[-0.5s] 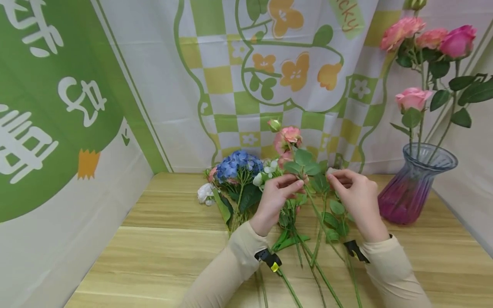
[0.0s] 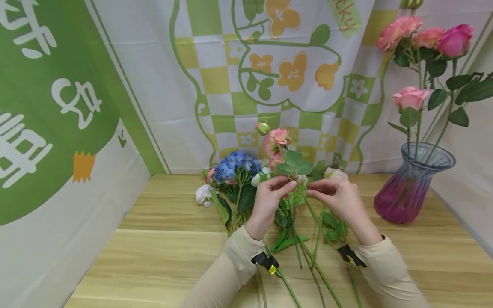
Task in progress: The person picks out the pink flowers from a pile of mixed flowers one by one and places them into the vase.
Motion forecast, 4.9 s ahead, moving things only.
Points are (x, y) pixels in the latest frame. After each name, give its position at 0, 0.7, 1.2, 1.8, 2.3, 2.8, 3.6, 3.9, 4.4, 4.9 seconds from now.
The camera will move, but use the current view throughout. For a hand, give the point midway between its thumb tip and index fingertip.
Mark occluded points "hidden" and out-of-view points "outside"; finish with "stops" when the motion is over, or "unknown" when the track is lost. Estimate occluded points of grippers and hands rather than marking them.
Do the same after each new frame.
coral pink multi-bloom flower stem: (291, 171) (288, 171) (288, 171) (289, 172) (297, 168) (313, 156) (351, 126) (361, 113) (360, 102) (361, 87)
left hand: (288, 180) (287, 179) (287, 180) (289, 181) (280, 176) (250, 176) (226, 185) (219, 189) (211, 190) (199, 191)
right hand: (299, 188) (295, 194) (295, 194) (296, 193) (300, 189) (315, 175) (345, 150) (357, 139) (360, 125) (363, 109)

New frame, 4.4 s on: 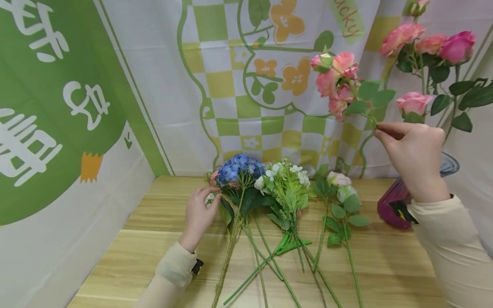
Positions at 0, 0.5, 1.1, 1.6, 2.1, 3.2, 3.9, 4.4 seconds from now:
coral pink multi-bloom flower stem: (363, 106) (364, 92) (401, 76) (421, 82) (431, 90) (465, 111) (468, 120) (467, 127)
left hand: (214, 192) (202, 193) (199, 194) (189, 196) (184, 197) (180, 198) (171, 201) (171, 201)
right hand: (363, 129) (366, 113) (394, 103) (411, 109) (418, 120) (440, 142) (446, 145) (439, 150)

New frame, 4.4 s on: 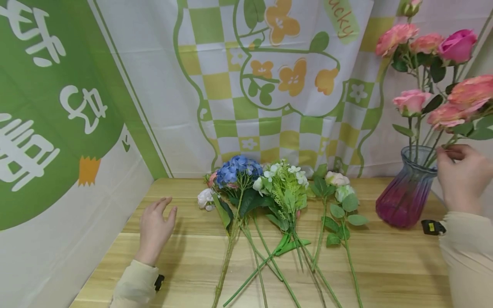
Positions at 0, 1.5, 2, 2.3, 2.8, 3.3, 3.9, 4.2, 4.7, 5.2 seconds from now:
coral pink multi-bloom flower stem: (462, 125) (453, 146) (457, 149) (460, 152) (456, 153) stops
left hand: (169, 203) (169, 203) (170, 203) (170, 203) (170, 203) (174, 201) (188, 191) (196, 188) (224, 185) (247, 190)

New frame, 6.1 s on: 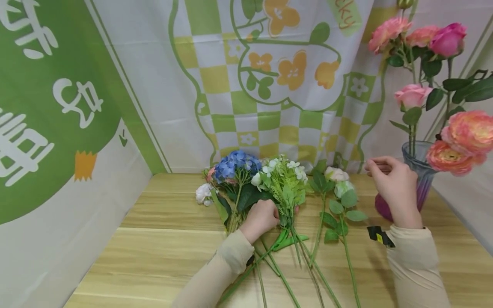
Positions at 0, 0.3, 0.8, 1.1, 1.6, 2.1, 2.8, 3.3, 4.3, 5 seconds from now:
pink tulip: (280, 240) (280, 240) (283, 237) (282, 238) (281, 236) (281, 235) (289, 231) (286, 225) (270, 225) (252, 216)
coral red rose: (302, 242) (302, 242) (314, 241) (313, 241) (313, 240) (312, 238) (316, 228) (314, 223) (304, 222) (298, 219)
green fern bunch with small white flowers: (286, 188) (286, 188) (293, 187) (293, 187) (293, 187) (292, 184) (293, 179) (294, 179) (297, 181) (296, 184)
left hand: (270, 220) (268, 222) (278, 223) (280, 228) (274, 222) (271, 224) (283, 219) (286, 212) (260, 216) (247, 204)

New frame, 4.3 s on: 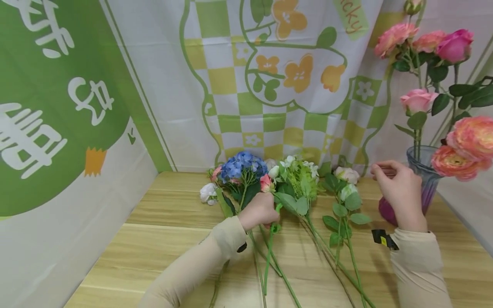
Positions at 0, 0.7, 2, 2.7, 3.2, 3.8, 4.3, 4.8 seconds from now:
pink tulip: (274, 225) (257, 216) (239, 195) (253, 196) (252, 189) (245, 174) (250, 170) (258, 170)
coral red rose: (308, 222) (302, 220) (286, 209) (289, 209) (289, 201) (285, 212) stops
left hand: (264, 216) (251, 204) (236, 179) (250, 183) (246, 182) (241, 167) (243, 163) (248, 156)
right hand: (364, 163) (361, 165) (353, 166) (351, 167) (351, 166) (345, 168) (337, 168) (328, 167)

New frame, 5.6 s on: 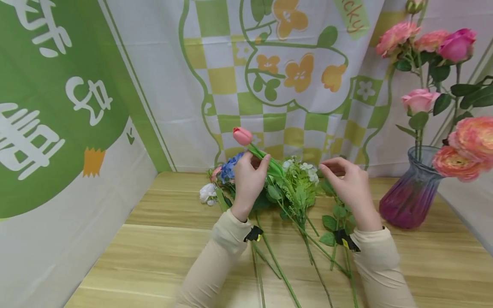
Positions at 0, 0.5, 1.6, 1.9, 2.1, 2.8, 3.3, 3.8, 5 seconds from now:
pink tulip: (273, 167) (284, 169) (290, 174) (291, 174) (293, 174) (328, 163) (354, 148) (385, 137) (469, 116)
left hand: (262, 157) (274, 161) (280, 167) (282, 166) (283, 166) (264, 167) (250, 175) (238, 181) (213, 178)
right hand: (312, 165) (298, 172) (291, 179) (292, 179) (292, 179) (320, 165) (346, 149) (376, 137) (463, 111)

